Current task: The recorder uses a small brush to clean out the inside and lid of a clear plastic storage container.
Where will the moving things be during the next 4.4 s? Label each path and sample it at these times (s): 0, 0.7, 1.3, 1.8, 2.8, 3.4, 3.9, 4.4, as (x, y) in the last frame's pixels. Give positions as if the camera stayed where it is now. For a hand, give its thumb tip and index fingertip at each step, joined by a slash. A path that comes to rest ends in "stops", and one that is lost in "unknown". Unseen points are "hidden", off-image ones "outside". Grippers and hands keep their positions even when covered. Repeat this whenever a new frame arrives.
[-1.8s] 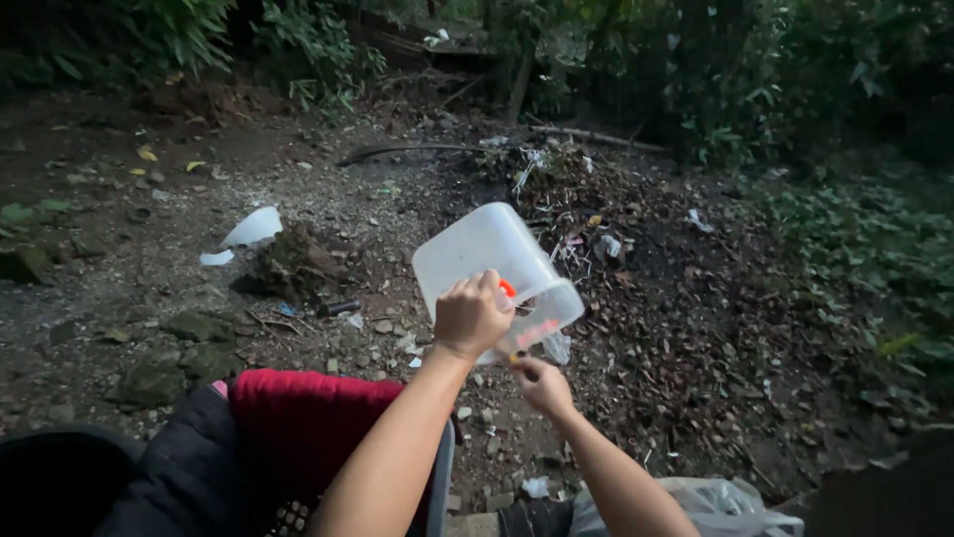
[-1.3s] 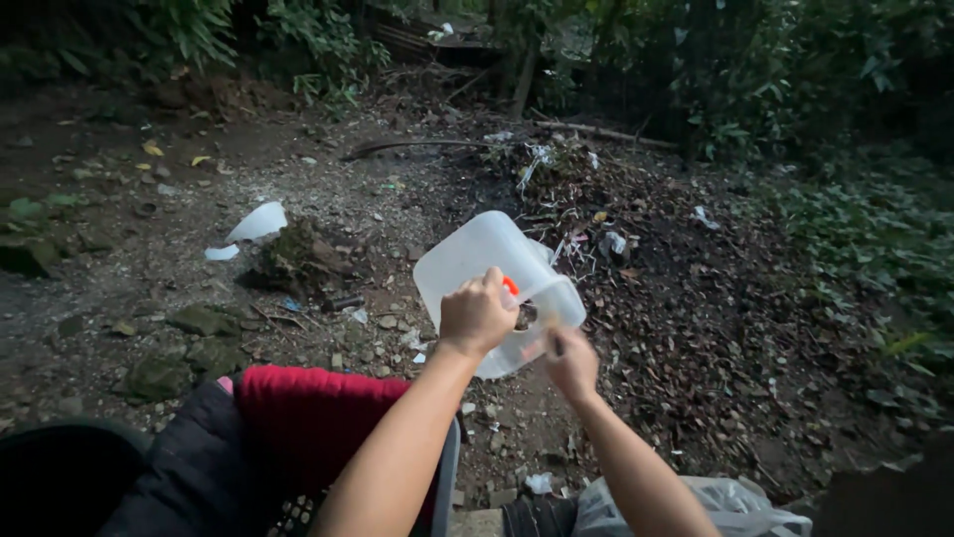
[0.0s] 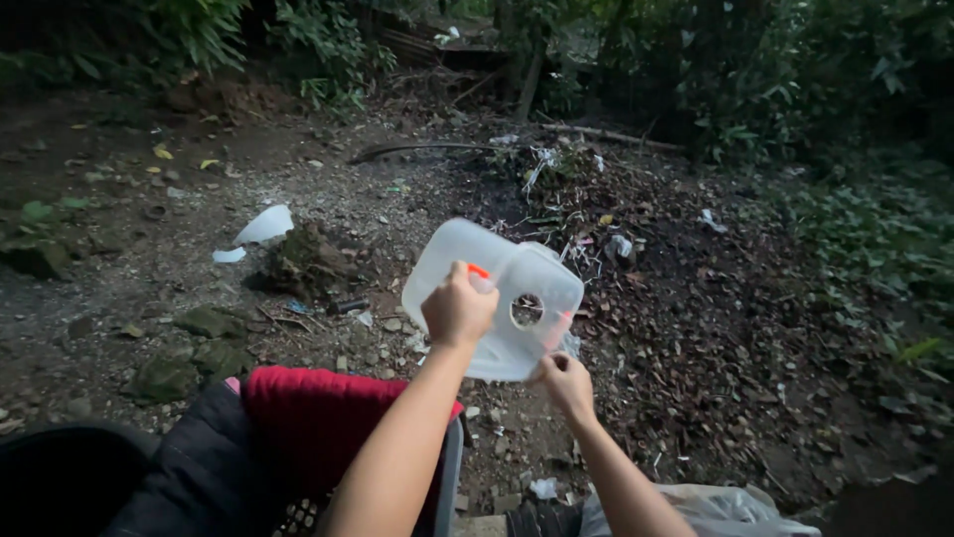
clear plastic storage container with orange handles: (493, 300) (510, 338) (529, 352) (562, 334) (545, 331) (552, 318) (562, 303) (555, 302)
small paintbrush with orange handle: (549, 355) (532, 301) (521, 311) (510, 320) (545, 342) (526, 334) (507, 327) (497, 330)
left hand: (490, 283)/(476, 274) (490, 296)/(466, 284) (500, 307)/(483, 292) (500, 300)/(483, 283) (497, 297)/(479, 283) (509, 298)/(490, 282) (498, 280)/(471, 280) (481, 261)/(461, 281)
right hand: (541, 363)/(537, 368) (529, 325)/(525, 312) (522, 329)/(520, 318) (503, 312)/(502, 310) (550, 344)/(544, 341) (539, 332)/(540, 332) (532, 308)/(520, 317) (524, 315)/(513, 317)

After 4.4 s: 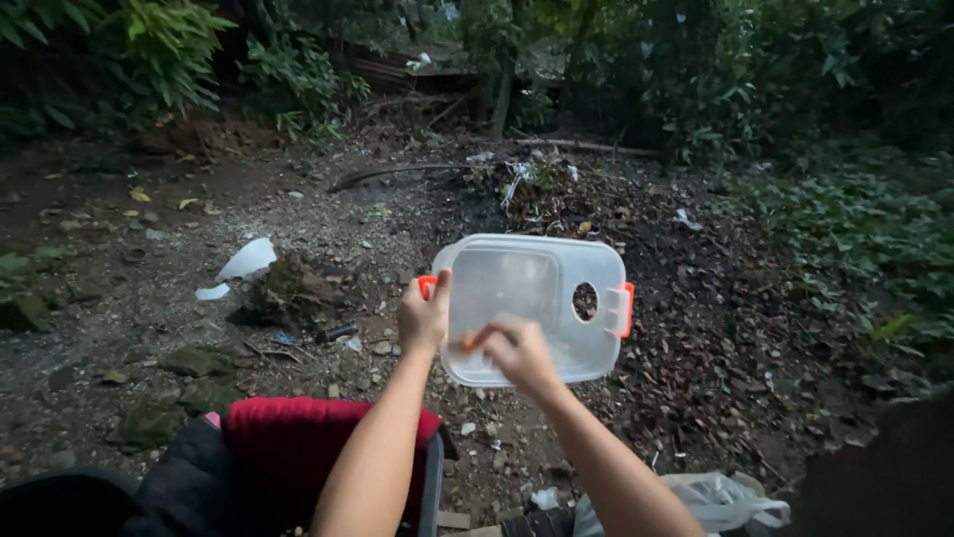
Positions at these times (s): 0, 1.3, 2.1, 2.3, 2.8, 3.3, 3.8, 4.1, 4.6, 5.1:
clear plastic storage container with orange handles: (529, 309) (537, 330) (495, 306) (513, 326) (505, 318) (486, 322) (495, 291) (557, 281) (497, 297) (447, 285)
small paintbrush with orange handle: (473, 342) (488, 287) (665, 172) (553, 254) (568, 221) (573, 266) hidden hidden hidden (560, 335)
left hand: (453, 274)/(436, 296) (468, 281)/(451, 301) (512, 354)/(509, 350) (528, 380)/(529, 372) (516, 373)/(514, 369) (505, 369)/(502, 368) (512, 356)/(508, 356) (484, 303)/(469, 288) (392, 286)/(402, 306) (357, 284)/(367, 313)
right hand: (497, 324)/(487, 327) (491, 305)/(486, 297) (635, 186)/(644, 188) (553, 246)/(555, 255) (597, 218)/(581, 224) (573, 259)/(576, 261) (530, 329)/(514, 323) (559, 331)/(548, 321) (524, 341)/(535, 332) (580, 328)/(570, 336)

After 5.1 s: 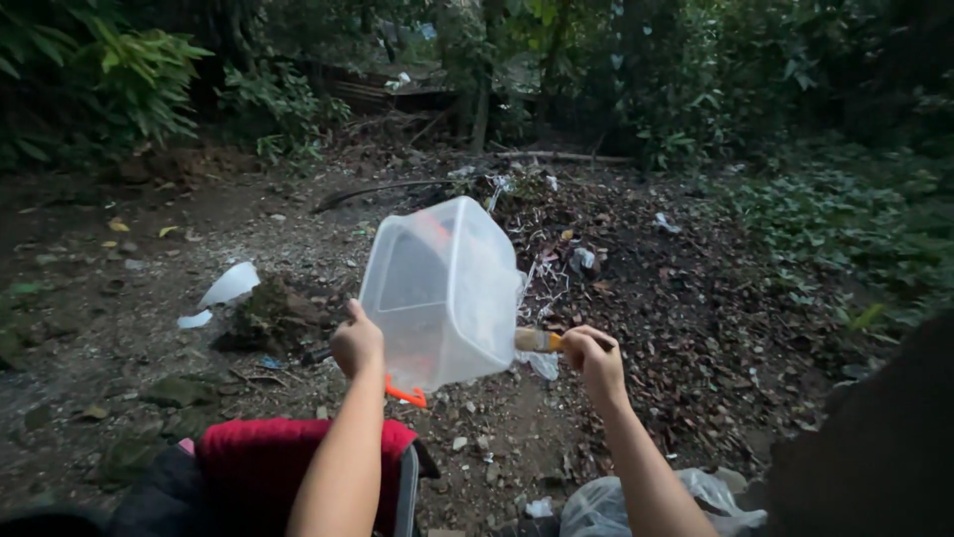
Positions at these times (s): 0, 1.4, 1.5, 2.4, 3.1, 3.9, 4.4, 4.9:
clear plastic storage container with orange handles: (441, 297) (467, 319) (465, 321) (450, 319) (446, 298) (422, 291) (421, 284) (423, 282)
small paintbrush with orange handle: (555, 342) (584, 262) (574, 263) (540, 284) (542, 262) (541, 323) (543, 321) (532, 321)
left hand: (352, 298)/(363, 327) (379, 292)/(380, 317) (380, 292)/(381, 319) (382, 291)/(375, 317) (385, 288)/(377, 317) (350, 294)/(359, 325) stops
right hand: (573, 334)/(564, 342) (600, 262)/(587, 264) (608, 263)/(598, 264) (549, 290)/(539, 290) (570, 261)/(556, 264) (559, 320)/(551, 326) (561, 318)/(553, 322) (565, 316)/(559, 318)

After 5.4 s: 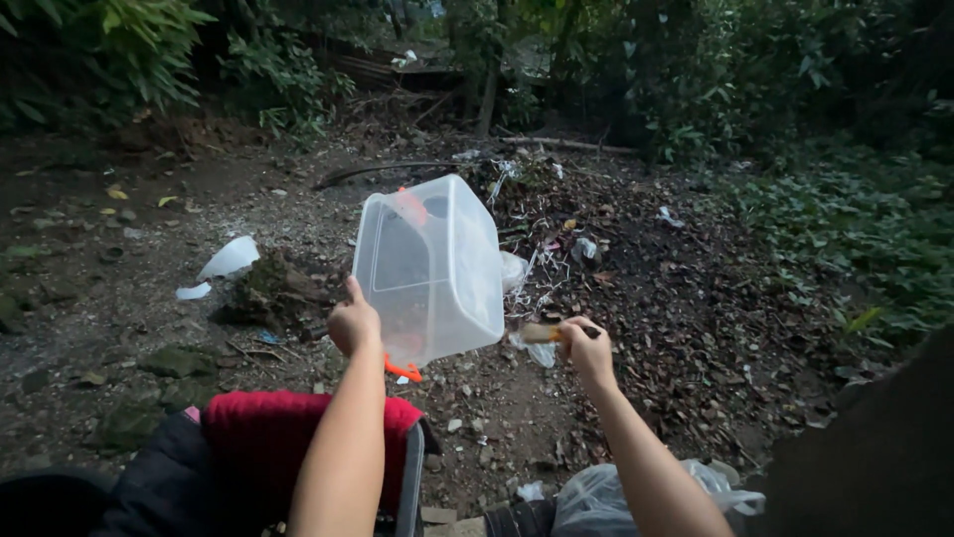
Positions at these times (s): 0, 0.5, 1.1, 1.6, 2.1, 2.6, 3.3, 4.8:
clear plastic storage container with orange handles: (428, 270) (454, 283) (454, 299) (456, 322) (468, 340) (424, 281) (414, 273) (492, 288)
small paintbrush with orange handle: (556, 333) (547, 331) (540, 342) (463, 323) (481, 289) (440, 353) (505, 355) (501, 317)
left hand: (350, 276)/(361, 307) (372, 274)/(374, 301) (382, 274)/(378, 306) (410, 285)/(392, 304) (412, 287)/(405, 304) (348, 298)/(377, 308) (340, 308)/(368, 318) (384, 284)/(424, 306)
right hand: (565, 325)/(558, 329) (564, 314)/(556, 320) (558, 329)/(554, 333) (479, 335)/(480, 329) (487, 303)/(486, 300) (459, 362)/(460, 363) (520, 352)/(517, 357) (532, 343)/(519, 331)

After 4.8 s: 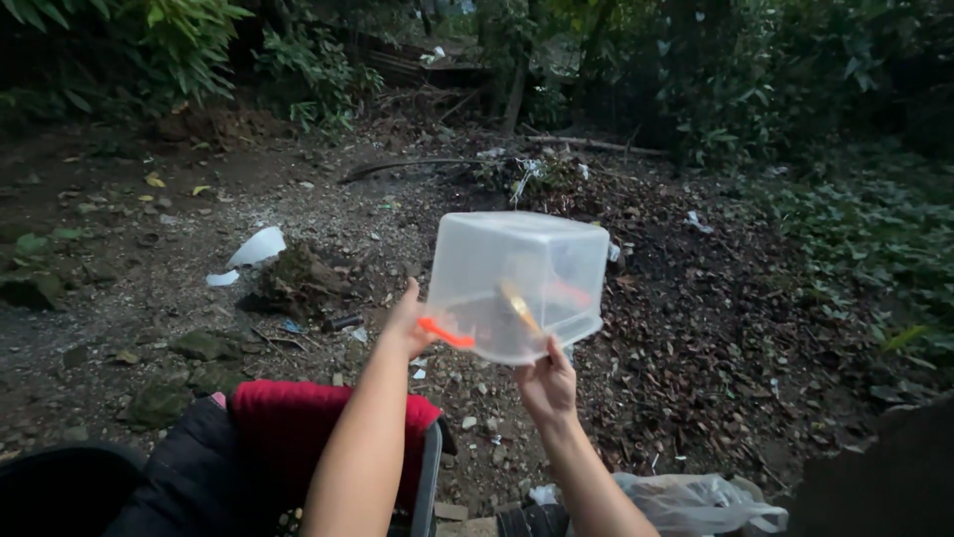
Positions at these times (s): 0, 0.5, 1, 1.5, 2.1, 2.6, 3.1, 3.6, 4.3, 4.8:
clear plastic storage container with orange handles: (516, 285) (529, 248) (467, 249) (477, 251) (501, 263) (523, 285) (537, 247) (421, 211) (423, 234) (424, 245)
small paintbrush with orange handle: (525, 315) (494, 294) (521, 345) (487, 342) (612, 321) (587, 326) (560, 331) (532, 336) (516, 318) (532, 317)
left hand: (409, 279)/(448, 302) (408, 265)/(444, 262) (395, 268)/(394, 258) (408, 267)/(413, 267) (399, 271)/(407, 260) (406, 280)/(422, 279) (354, 263)/(417, 260) (353, 284)/(373, 281) (350, 289)/(370, 288) (343, 289)/(373, 291)
right hand: (556, 342)/(542, 329) (508, 325)/(509, 313) (541, 361)/(530, 352) (519, 347)/(506, 346) (612, 321)/(603, 320) (597, 317)/(568, 307) (598, 309)/(569, 293) (547, 338)/(543, 344) (528, 315)/(519, 322) (546, 312)/(539, 316)

